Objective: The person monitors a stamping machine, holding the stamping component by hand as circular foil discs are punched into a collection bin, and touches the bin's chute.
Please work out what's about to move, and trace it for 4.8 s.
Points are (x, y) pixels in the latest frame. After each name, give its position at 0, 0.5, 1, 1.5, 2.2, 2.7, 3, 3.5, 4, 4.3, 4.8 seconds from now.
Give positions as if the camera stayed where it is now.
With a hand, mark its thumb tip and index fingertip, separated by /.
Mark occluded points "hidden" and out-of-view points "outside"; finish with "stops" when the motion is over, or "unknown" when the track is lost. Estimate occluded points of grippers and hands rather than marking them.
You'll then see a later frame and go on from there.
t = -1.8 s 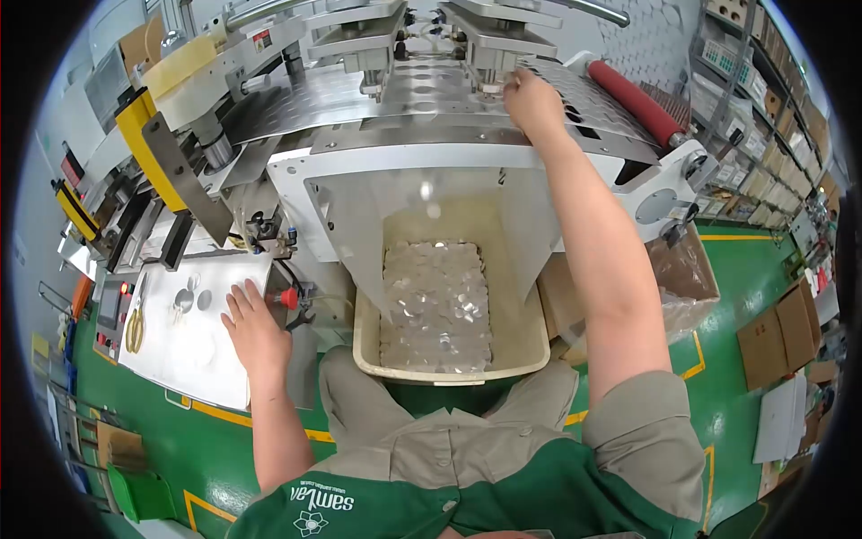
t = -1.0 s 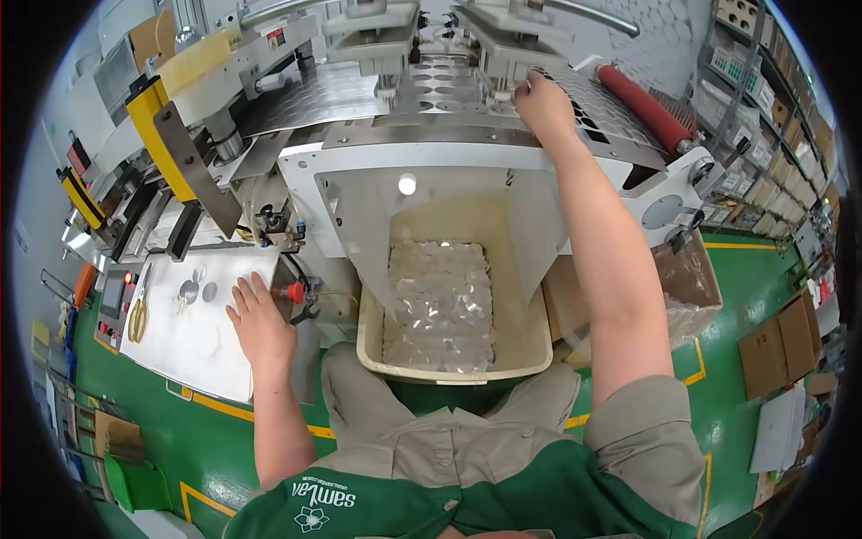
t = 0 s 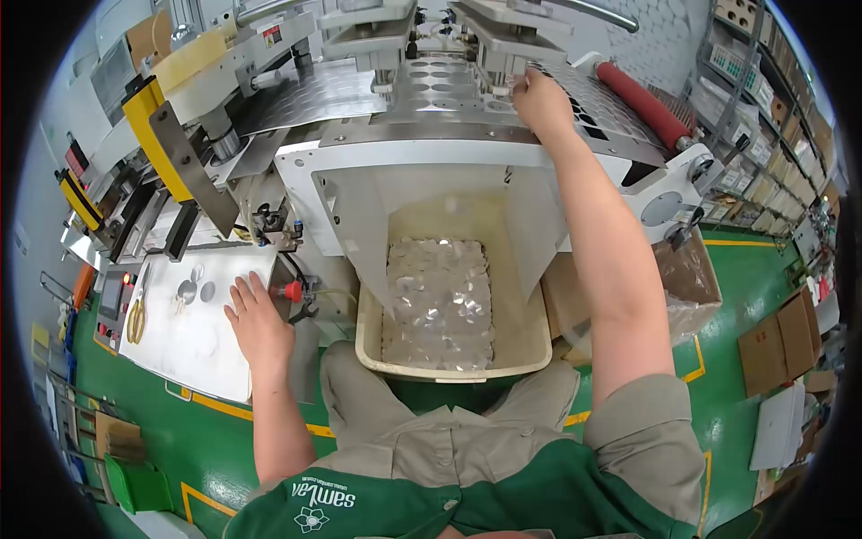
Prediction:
left hand: (272, 325)/(251, 276) (272, 326)/(250, 276) (272, 325)/(250, 277) (270, 321)/(250, 277) (266, 306)/(245, 278) (268, 323)/(248, 277) stops

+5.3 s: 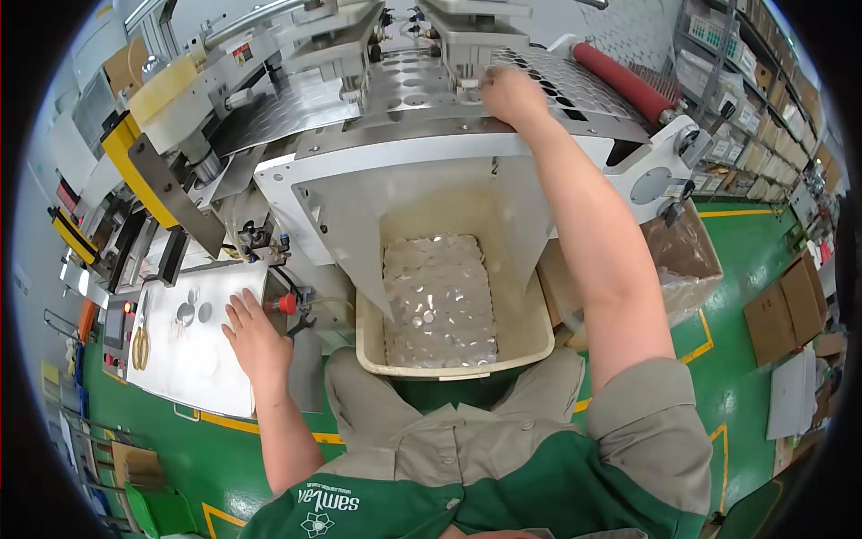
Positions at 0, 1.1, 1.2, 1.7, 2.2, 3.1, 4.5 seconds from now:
left hand: (271, 340)/(243, 293) (273, 341)/(243, 293) (274, 341)/(242, 292) (216, 482)/(399, 530) (329, 528)/outside (429, 517)/(440, 467) (264, 335)/(242, 288)

